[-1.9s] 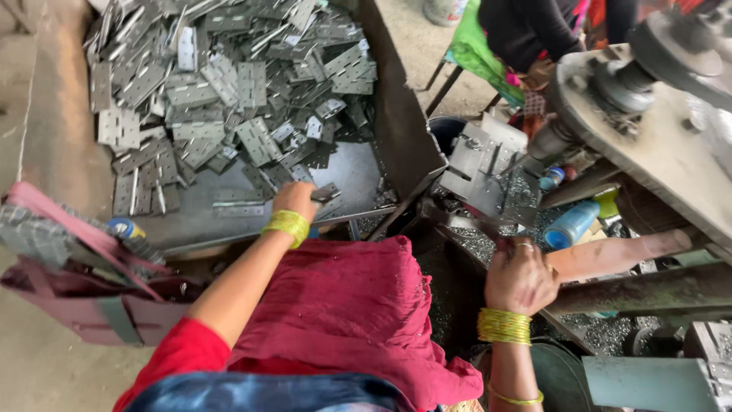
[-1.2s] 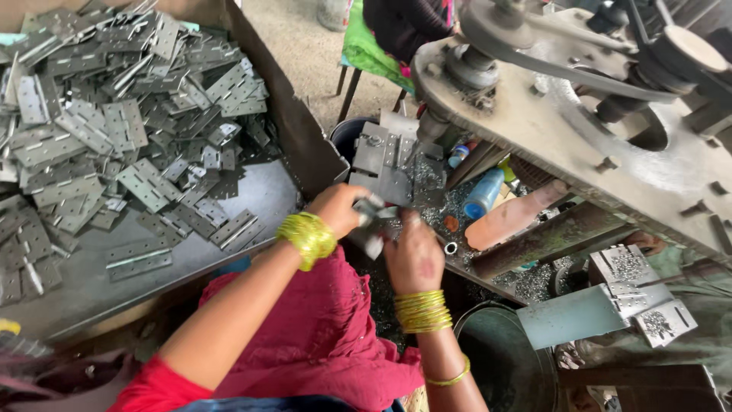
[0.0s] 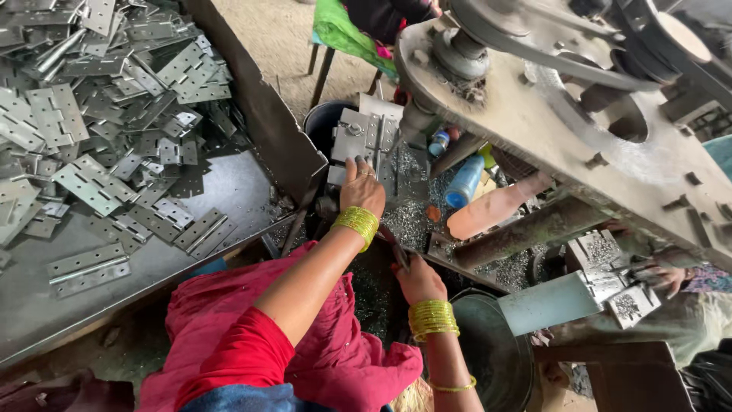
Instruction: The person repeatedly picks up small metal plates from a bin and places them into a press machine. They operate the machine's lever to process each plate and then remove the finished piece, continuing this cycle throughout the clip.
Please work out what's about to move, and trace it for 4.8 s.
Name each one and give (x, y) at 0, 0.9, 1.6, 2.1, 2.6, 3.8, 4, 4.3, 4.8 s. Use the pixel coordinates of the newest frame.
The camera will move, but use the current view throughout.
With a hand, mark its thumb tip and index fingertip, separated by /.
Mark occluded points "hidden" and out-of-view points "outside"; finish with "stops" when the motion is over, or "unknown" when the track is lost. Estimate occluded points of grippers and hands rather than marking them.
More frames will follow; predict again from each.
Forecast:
bent metal press lever: (395, 246) (393, 249) (387, 265) (390, 261) (412, 244) (412, 237) (407, 235) (400, 245) (398, 250)
steel hinge plate: (371, 164) (375, 140) (379, 113) (387, 103) hidden hidden hidden hidden hidden
steel hinge plate: hidden hidden hidden hidden (390, 185) (384, 188) (382, 182) (384, 169) (381, 158)
left hand: (375, 194)/(368, 185) (366, 191)/(368, 183) (373, 172)/(370, 163) (383, 150)/(380, 143) (396, 206)/(385, 182) (398, 206)/(393, 182) (395, 205)/(378, 178) (393, 194)/(381, 195) (386, 179)/(379, 174)
right hand: (397, 268)/(408, 266) (392, 274)/(404, 270) (380, 286)/(390, 285) (388, 290)/(400, 288) (432, 234)/(443, 227) (437, 218)/(439, 215) (425, 226)/(431, 223) (412, 259)/(425, 252) (404, 275)/(417, 275)

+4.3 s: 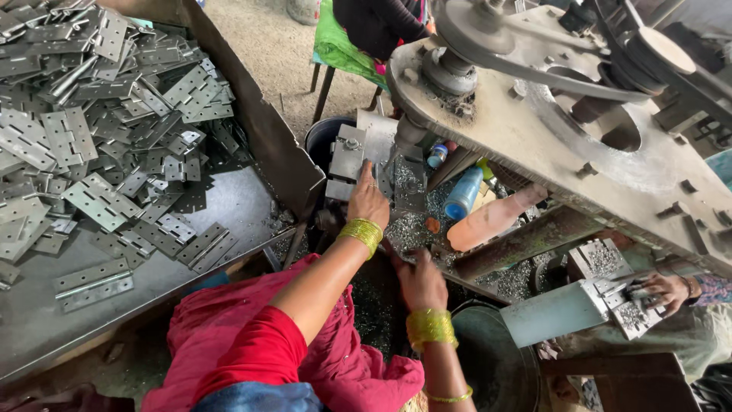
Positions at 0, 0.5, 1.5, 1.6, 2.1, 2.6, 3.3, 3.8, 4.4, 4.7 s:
bent metal press lever: (390, 250) (390, 255) (389, 269) (386, 277) (385, 251) (377, 222) (366, 229) (378, 233) (389, 234) (390, 235)
steel hinge plate: (375, 177) (372, 167) (375, 151) (377, 148) hidden hidden hidden hidden hidden hidden
steel hinge plate: hidden hidden hidden hidden (116, 246) (116, 246) (99, 256) (171, 248) (372, 190) (376, 156)
left hand: (383, 201)/(373, 202) (377, 187)/(371, 182) (381, 176)/(370, 167) (380, 186)/(370, 180) (271, 239)/(274, 221) (198, 252)/(187, 232) (143, 271)/(119, 252) (171, 255)/(175, 248) (378, 208)/(369, 195) (379, 199)/(368, 198)
right hand: (401, 263)/(415, 257) (394, 279)/(408, 280) (385, 294)/(397, 291) (385, 304)/(396, 303) (396, 282)/(411, 271) (404, 236)/(414, 229) (393, 238)/(405, 231) (390, 248)/(404, 252) (386, 256)/(403, 232) (389, 260)/(401, 236)

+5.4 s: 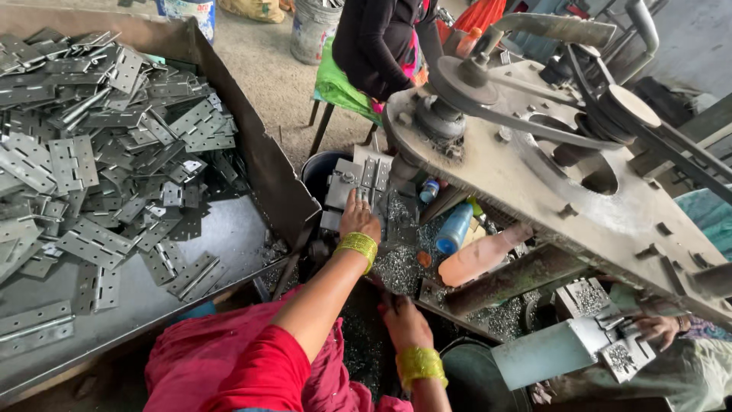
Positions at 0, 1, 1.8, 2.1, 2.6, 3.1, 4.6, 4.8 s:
bent metal press lever: (381, 288) (375, 308) (397, 296) (390, 288) (382, 282) (381, 288) (377, 308) (381, 303)
steel hinge plate: (372, 177) (374, 160) hidden hidden hidden hidden hidden hidden
steel hinge plate: (401, 215) (401, 215) (401, 200) (372, 214) (365, 202) (363, 207) (369, 180) (360, 175)
left hand: (374, 224)/(367, 214) (371, 208)/(368, 198) (406, 228)/(408, 217) (379, 239)/(369, 233) (372, 229)/(364, 227) (366, 237)/(359, 234) (375, 211)/(369, 202) (372, 208)/(368, 197)
right hand: (383, 313)/(394, 312) (377, 330)/(389, 329) (410, 270)/(419, 265) (408, 273)/(416, 260) (386, 300)/(399, 293) (384, 315)/(396, 316) (374, 336)/(388, 338) (379, 332)/(389, 330)

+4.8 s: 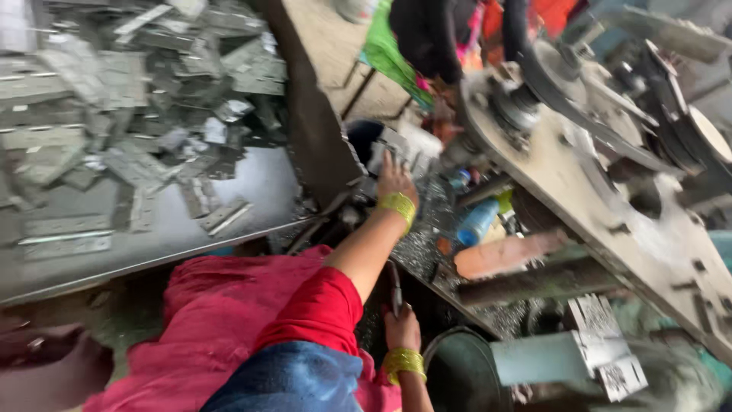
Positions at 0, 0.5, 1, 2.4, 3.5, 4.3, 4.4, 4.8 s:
bent metal press lever: (395, 280) (397, 231) (395, 226) (412, 261) (406, 271) (403, 276) (407, 266) (400, 280)
steel hinge plate: hidden hidden (138, 176) (412, 164) (420, 154) (423, 142) (422, 141) (421, 134)
left hand: (410, 187)/(406, 175) (168, 165)/(161, 152) (155, 185)/(155, 182) (403, 213)/(392, 210) (401, 206)/(399, 192) (405, 194)/(402, 183) (409, 191)/(404, 182) (412, 185)/(408, 177)
right hand: (387, 308)/(396, 308) (432, 251)/(447, 259) (429, 238)/(439, 246) (404, 279)/(424, 272) (402, 294)/(413, 296) (401, 298)/(411, 298) (407, 291)/(416, 294) (394, 305)/(407, 307)

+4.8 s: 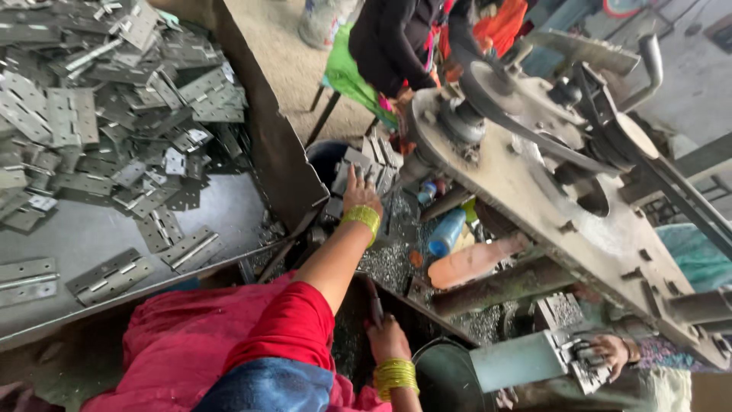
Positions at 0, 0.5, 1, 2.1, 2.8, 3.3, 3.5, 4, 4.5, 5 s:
bent metal press lever: (373, 295) (382, 272) (382, 270) (377, 289) (365, 302) (367, 302) (374, 289) (376, 293) (369, 294) (372, 248)
steel hinge plate: (403, 214) (399, 195) (368, 217) (363, 205) (368, 193) (367, 185) (366, 182) (371, 182) (362, 175) hidden
left hand: (376, 200)/(372, 193) (397, 211)/(403, 203) (363, 233)/(359, 225) (368, 225)/(361, 213) (371, 218)/(366, 214) (368, 211)/(370, 204) (368, 211)/(365, 206) (374, 211)/(368, 202) (364, 205)/(366, 191) (146, 243)/(141, 220)
right hand: (368, 321)/(381, 322) (407, 268)/(417, 266) (401, 274)/(407, 271) (376, 308)/(390, 309) (362, 323)/(374, 325) (360, 327)/(371, 329) (374, 313)/(384, 311) (372, 313)/(386, 313) (363, 325)/(373, 327) (402, 258)/(410, 260)

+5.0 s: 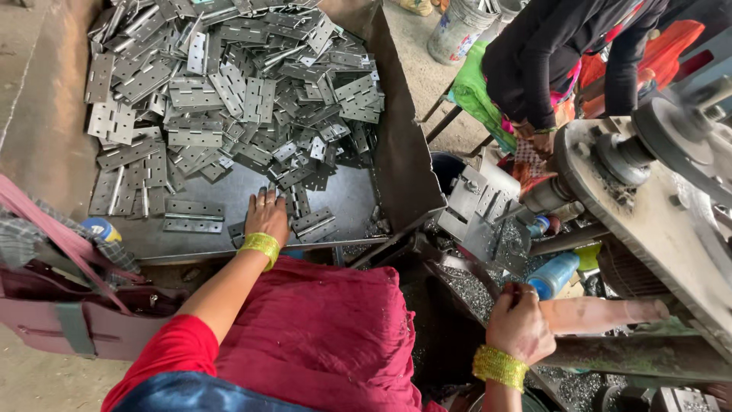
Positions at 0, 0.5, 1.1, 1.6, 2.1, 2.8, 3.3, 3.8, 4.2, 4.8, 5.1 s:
bent metal press lever: (477, 270) (478, 264) (476, 265) (478, 265) (477, 268) (477, 287) (480, 310) (461, 312) (465, 305) (453, 317) (465, 309)
steel hinge plate: hidden hidden hidden (294, 195) (288, 205) (452, 184) (476, 240) (488, 210) (497, 199) (506, 186) (504, 183)
left hand: (281, 214)/(282, 195) (288, 181)/(282, 173) (317, 199)/(289, 180) (300, 204)/(283, 171) (281, 221)/(265, 208) (438, 204)/(453, 202) (485, 273)/(482, 250) (479, 247)/(470, 234) (479, 241)/(473, 223) (478, 232)/(476, 222) (480, 231)/(475, 224)
right hand: (509, 289)/(516, 294) (512, 276)/(521, 284) (508, 281)/(515, 285) (508, 280)/(515, 281) (501, 288)/(510, 291) (480, 319)/(487, 322) (467, 330)/(491, 315) (449, 335)/(470, 327) (463, 333)/(471, 332) (446, 339)/(457, 343) (459, 334)/(471, 333)

